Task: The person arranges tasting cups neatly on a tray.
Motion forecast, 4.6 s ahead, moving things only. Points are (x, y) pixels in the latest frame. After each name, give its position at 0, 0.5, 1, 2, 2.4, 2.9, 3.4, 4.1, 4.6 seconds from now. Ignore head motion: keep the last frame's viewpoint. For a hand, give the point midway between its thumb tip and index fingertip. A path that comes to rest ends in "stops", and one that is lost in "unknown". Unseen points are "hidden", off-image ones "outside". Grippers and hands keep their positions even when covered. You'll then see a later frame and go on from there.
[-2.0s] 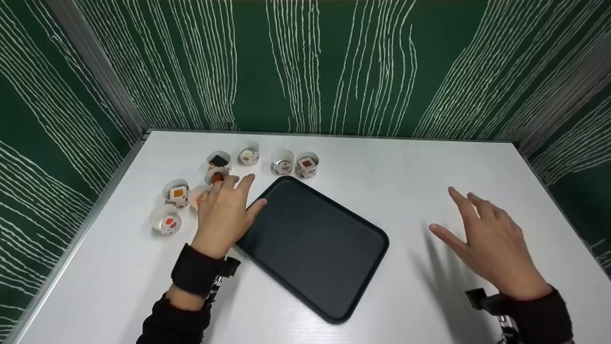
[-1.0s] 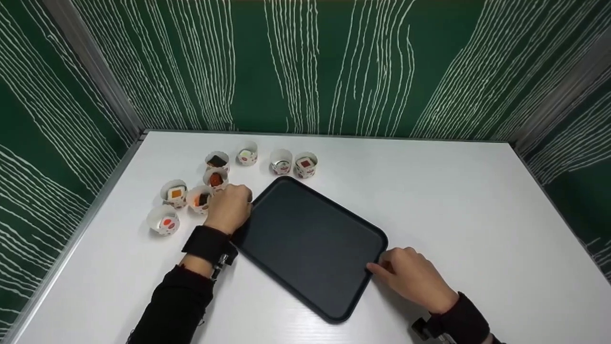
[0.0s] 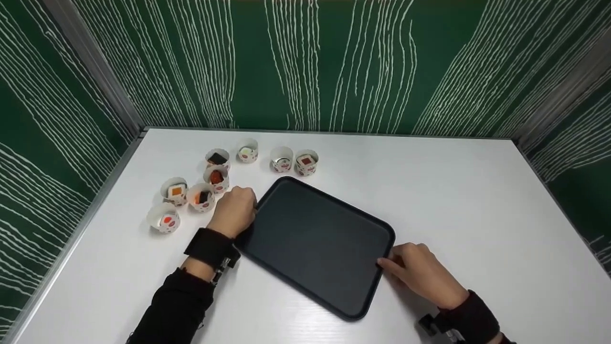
black rectangular tray: (315, 246) (325, 247) (335, 246) (346, 244) stops
left hand: (263, 207) (270, 215) (277, 228) (284, 242) (286, 244) (287, 244) (288, 244) (238, 202) (182, 197)
right hand: (398, 267) (408, 259) (416, 245) (421, 231) (422, 229) (423, 233) (423, 232) (426, 209) (434, 200)

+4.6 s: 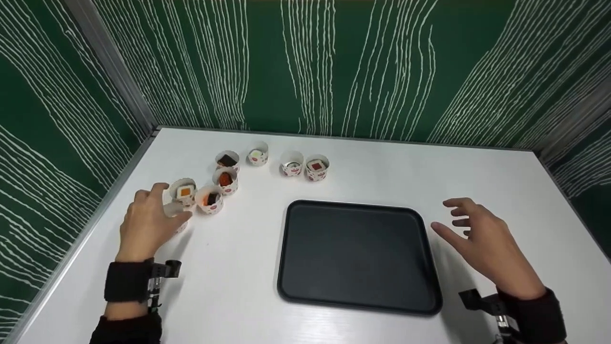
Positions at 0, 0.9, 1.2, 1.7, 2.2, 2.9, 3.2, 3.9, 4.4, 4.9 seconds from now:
paper cup with red-dot sushi: (175, 217) (175, 218) (174, 217) (171, 218) (167, 210) (203, 194) (229, 193) (278, 196) (309, 202) (331, 212)
left hand: (190, 198) (187, 214) (188, 214) (183, 214) (180, 207) (217, 191) (243, 189) (294, 193) (325, 199) (347, 211)
right hand: (450, 213) (458, 212) (459, 212) (458, 212) (457, 212) (454, 213) (451, 214) (439, 213) (426, 209) (402, 211)

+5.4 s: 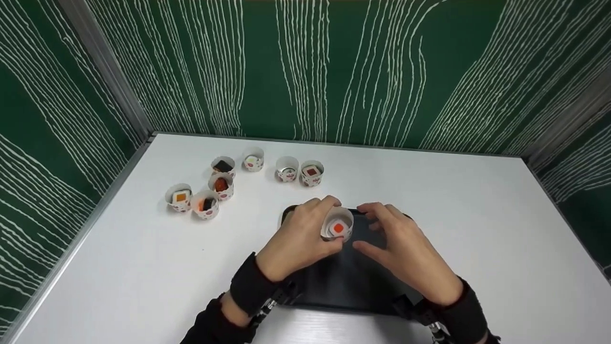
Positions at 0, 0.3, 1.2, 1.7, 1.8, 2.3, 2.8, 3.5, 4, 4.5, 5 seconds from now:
paper cup with red-dot sushi: (337, 225) (344, 229) (342, 229) (349, 226) (352, 225) (360, 225) (362, 229) (362, 234) (359, 235) (352, 236) (330, 225)
left hand: (353, 223) (359, 228) (348, 215) (349, 212) (348, 215) (355, 223) (358, 227) (361, 229) (340, 215) (312, 195) (302, 190)
right hand: (367, 226) (362, 229) (360, 230) (364, 226) (366, 225) (370, 223) (368, 225) (364, 232) (364, 233) (358, 232) (338, 223)

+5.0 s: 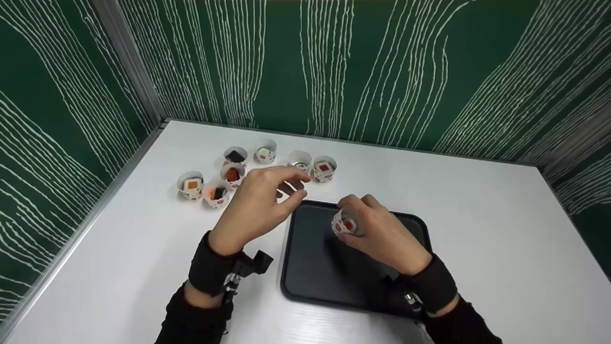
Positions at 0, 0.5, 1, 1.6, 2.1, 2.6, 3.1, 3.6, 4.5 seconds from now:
paper cup with red-dot sushi: (347, 223) (322, 212) (313, 209) stops
left hand: (318, 185) (317, 184) (322, 187) (322, 189) (322, 189) (323, 189) (323, 191) (326, 195) (329, 201)
right hand: (351, 221) (328, 209) (319, 203) (317, 205) (316, 205) (322, 202) (341, 204) (358, 212) (404, 210)

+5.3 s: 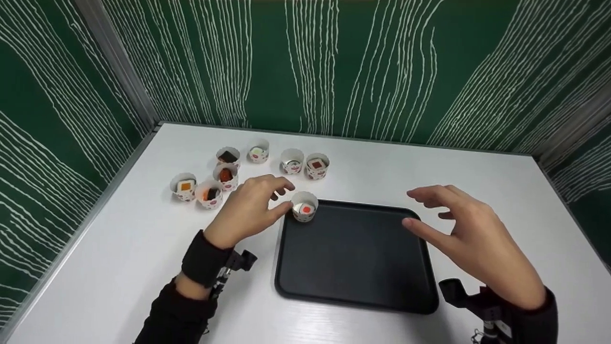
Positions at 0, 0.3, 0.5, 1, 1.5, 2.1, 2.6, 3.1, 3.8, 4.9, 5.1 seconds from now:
paper cup with orange-square sushi: (183, 186) (183, 186) (183, 186) (183, 186) (185, 186) (186, 186) (185, 186) (177, 190) (168, 175) (216, 175) (230, 178)
left hand: (303, 196) (265, 185) (237, 178) (204, 173) (202, 183) (207, 183) (205, 187) (197, 186) (189, 174) (236, 173) (250, 174)

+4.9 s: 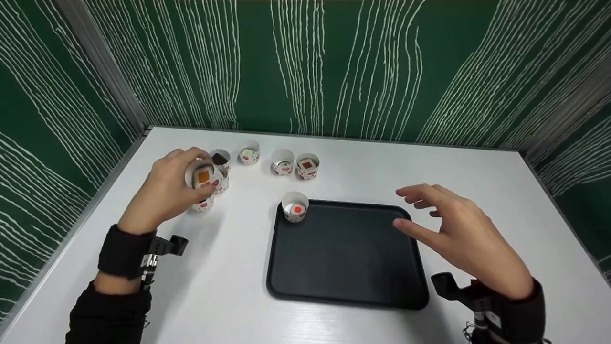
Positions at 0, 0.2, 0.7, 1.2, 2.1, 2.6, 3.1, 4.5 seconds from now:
paper cup with orange-square sushi: (203, 177) (217, 180) (255, 186) (295, 194) (333, 205) (343, 213) (347, 218) (354, 217)
left hand: (225, 175) (239, 176) (277, 182) (317, 189) (354, 202) (364, 208) stops
right hand: (406, 208) (406, 208) (404, 208) (402, 208) (398, 209) (394, 210) (385, 215) (377, 217)

